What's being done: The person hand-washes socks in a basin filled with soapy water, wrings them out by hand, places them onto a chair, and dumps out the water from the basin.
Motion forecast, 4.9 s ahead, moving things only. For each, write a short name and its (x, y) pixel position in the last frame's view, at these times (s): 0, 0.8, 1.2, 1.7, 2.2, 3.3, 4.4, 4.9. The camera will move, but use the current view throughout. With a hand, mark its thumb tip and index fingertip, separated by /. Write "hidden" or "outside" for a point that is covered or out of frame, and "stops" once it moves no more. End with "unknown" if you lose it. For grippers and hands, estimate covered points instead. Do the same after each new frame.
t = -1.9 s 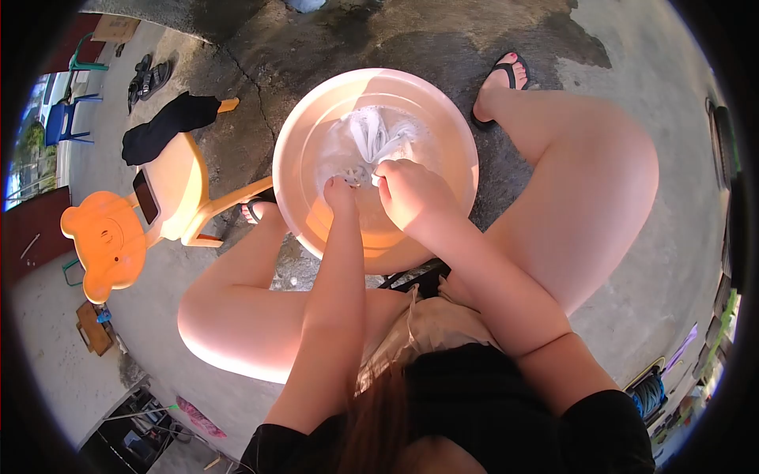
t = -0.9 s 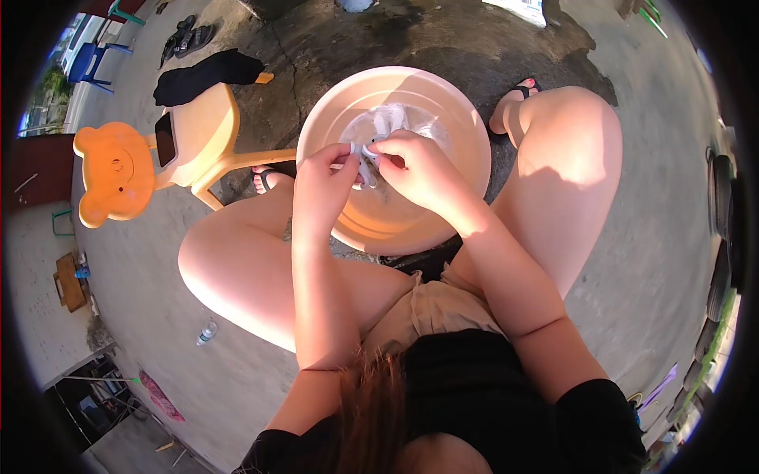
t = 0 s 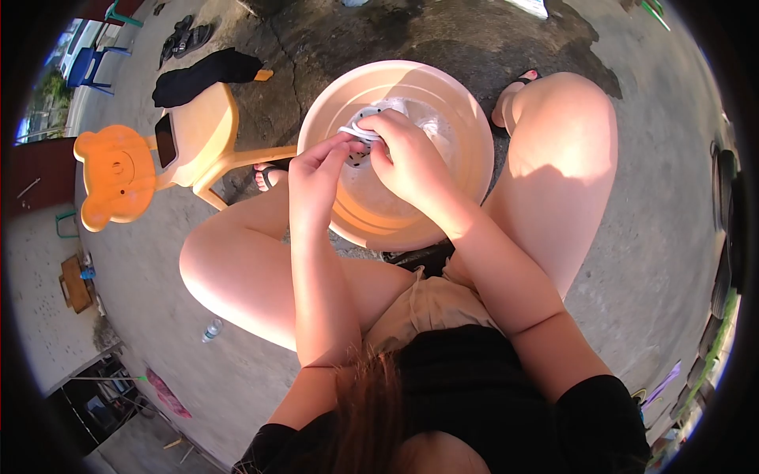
white polka-dot socks: (362, 136) (375, 139) (367, 136) (381, 126) (374, 136) (399, 132) (389, 134) (334, 151)
left hand: (347, 148)/(350, 131) (355, 145)/(353, 148) (349, 136)/(353, 141) (357, 149)/(351, 130) (385, 144)/(377, 123) (417, 164)/(409, 147) (407, 149)/(404, 146) (327, 126)/(360, 114)
right hand: (376, 146)/(366, 128) (391, 138)/(376, 129) (374, 159)/(364, 139) (389, 136)/(382, 123) (382, 128)/(385, 104) (388, 114)/(383, 114) (380, 108)/(371, 118) (363, 186)/(364, 150)

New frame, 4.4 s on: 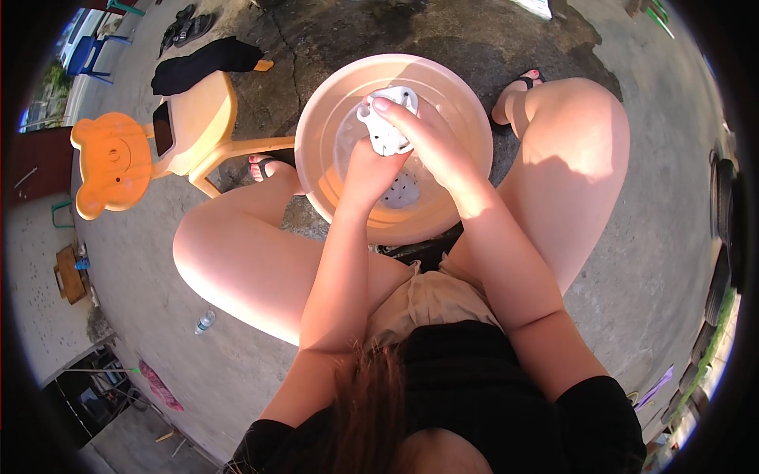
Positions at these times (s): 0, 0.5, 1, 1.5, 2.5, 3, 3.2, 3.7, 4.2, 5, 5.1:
white polka-dot socks: (390, 124) (333, 140) (379, 117) (378, 122) (403, 134) (392, 120) (381, 125) (396, 149) (413, 160) (414, 148) (414, 146)
left hand: (407, 140)/(404, 137) (328, 114)/(361, 104) (311, 116)/(361, 157) (406, 160)/(401, 127) (421, 170)/(422, 155) (395, 170)/(357, 101) (411, 170)/(386, 118) (430, 158)/(419, 141) (424, 162)/(415, 165) (436, 173)/(430, 161) (435, 170)/(428, 149)
right hand: (382, 96)/(372, 107) (362, 177)/(363, 140) (389, 117)/(377, 91) (371, 116)/(374, 80) (402, 92)/(395, 113) (369, 119)/(374, 108) (355, 130)/(366, 116) (377, 106)/(379, 129) (416, 84)/(424, 127) (418, 87)/(413, 118) (420, 84)/(411, 112)

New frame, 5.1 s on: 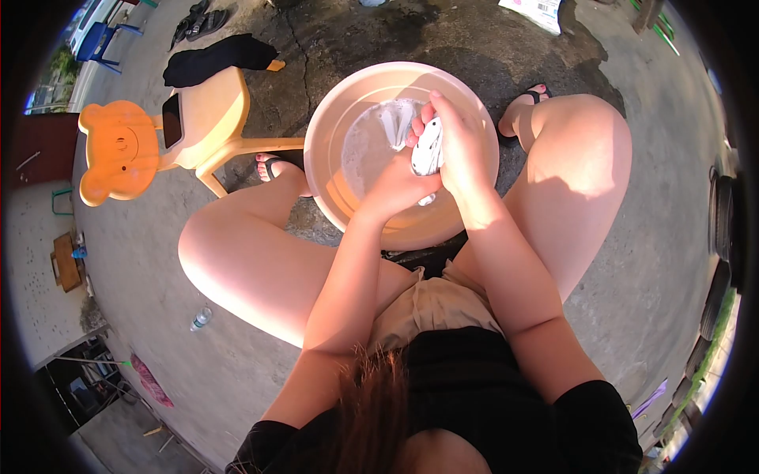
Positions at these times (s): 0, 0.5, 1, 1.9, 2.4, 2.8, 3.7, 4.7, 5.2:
white polka-dot socks: (427, 153) (401, 152) (346, 147) (235, 112) (227, 115) stops
white socks with animal faces: (397, 123) (397, 123) (397, 123) (397, 123) (397, 123) (397, 123) (390, 127) (383, 169) (374, 181)
left hand: (446, 177)/(439, 156) (382, 176)/(379, 145) (305, 143)/(317, 120) (213, 141)/(197, 119) (361, 148)/(355, 133) (403, 177)/(398, 169) (396, 190)/(399, 193) (368, 145)/(397, 140) (377, 146)/(409, 136)
right hand: (438, 93)/(428, 119) (425, 92)/(412, 110) (374, 149)/(379, 142) (365, 166)/(363, 151) (387, 185)/(389, 180) (404, 195)/(410, 189) (427, 169)/(417, 143) (429, 154)/(412, 144) (397, 170)/(410, 127)

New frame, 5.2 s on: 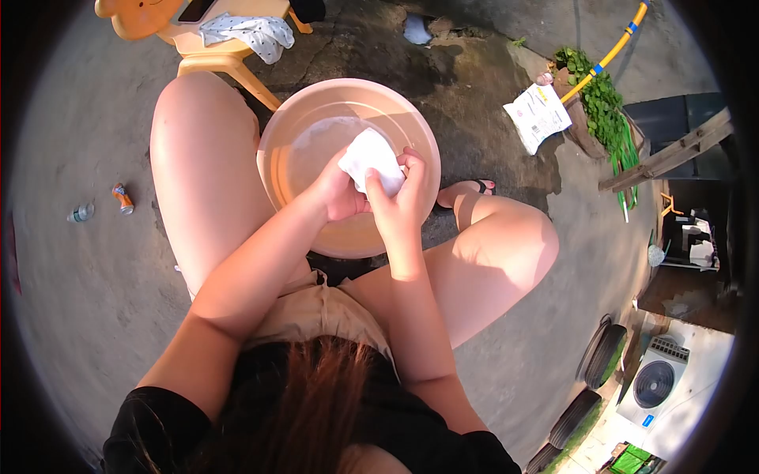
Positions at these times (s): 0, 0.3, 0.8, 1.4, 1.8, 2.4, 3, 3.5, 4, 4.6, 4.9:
white socks with animal faces: (372, 161) (378, 161) (378, 174) (380, 180) (388, 182) (370, 155) (371, 154) (367, 145) (356, 137) (360, 149) (388, 157)
left hand: (363, 143)/(391, 152) (375, 149)/(391, 147) (378, 155)/(389, 161) (377, 155)/(397, 162) (381, 156)/(384, 168) (357, 132)/(372, 133) (361, 150)/(364, 119) (340, 123)/(346, 103) (346, 126)/(352, 109) (353, 130)/(359, 118) (364, 142)/(366, 135)
right hand: (371, 171)/(403, 145) (354, 167)/(396, 132) (361, 157)/(367, 156) (404, 143)/(379, 160) (422, 139)/(401, 166) (396, 146)/(389, 145) (374, 167)/(384, 154) (391, 166)/(409, 144) (391, 158)/(417, 139) (440, 162)/(421, 161) (420, 151)/(393, 147)

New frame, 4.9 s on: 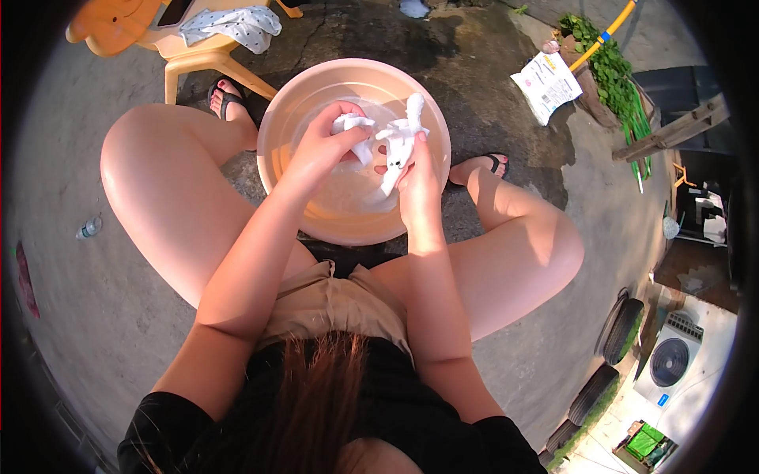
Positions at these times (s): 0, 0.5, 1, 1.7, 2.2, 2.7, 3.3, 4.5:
white socks with animal faces: (391, 142) (402, 141) (402, 159) (398, 172) (381, 178) (436, 155) (425, 165) (414, 191)
left hand: (364, 129)/(365, 120) (382, 153)/(394, 143) (382, 134)/(384, 135) (405, 176)/(403, 174) (395, 130)/(404, 149) (423, 202)/(435, 163) (407, 193)/(409, 180) (414, 217)/(406, 220)
right hand: (425, 133)/(396, 131) (375, 159)/(382, 131) (375, 166)/(375, 155) (429, 148)/(388, 150) (359, 180)/(354, 174) (421, 150)/(430, 125) (458, 140)/(432, 129) (471, 148)/(456, 147)

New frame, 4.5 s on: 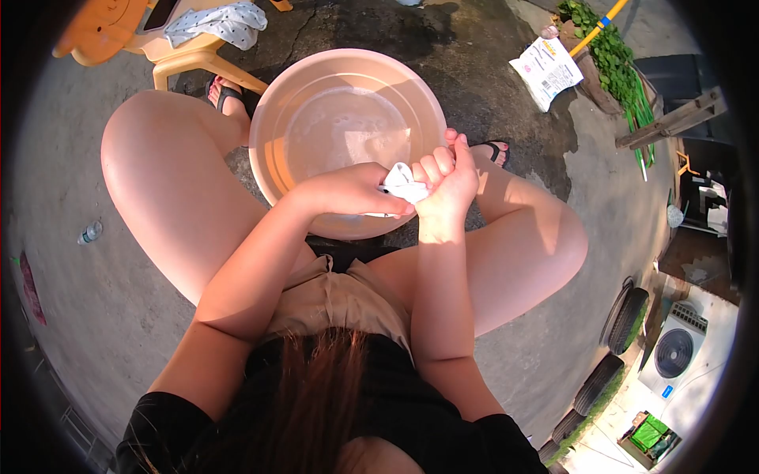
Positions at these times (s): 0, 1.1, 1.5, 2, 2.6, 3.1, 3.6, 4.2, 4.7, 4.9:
white socks with animal faces: (407, 184) (422, 156) (424, 166) (408, 146) (382, 134) (414, 151) (412, 160) (419, 155) stops
left hand: (407, 212)/(399, 214) (402, 208)/(404, 188) (407, 190)/(401, 189) (410, 181)/(404, 184) (394, 147)/(390, 145) (403, 188)/(399, 153) (401, 212)/(402, 199) (408, 185)/(400, 188) (406, 189)/(398, 190) (411, 193)/(402, 190)
right hand: (466, 136)/(450, 136) (430, 128)/(414, 126) (467, 124)/(438, 156) (418, 124)/(404, 125) (352, 167)/(354, 139) (446, 125)/(410, 115) (439, 123)/(406, 144) (455, 125)/(433, 159) (444, 121)/(425, 154) (442, 125)/(424, 155)

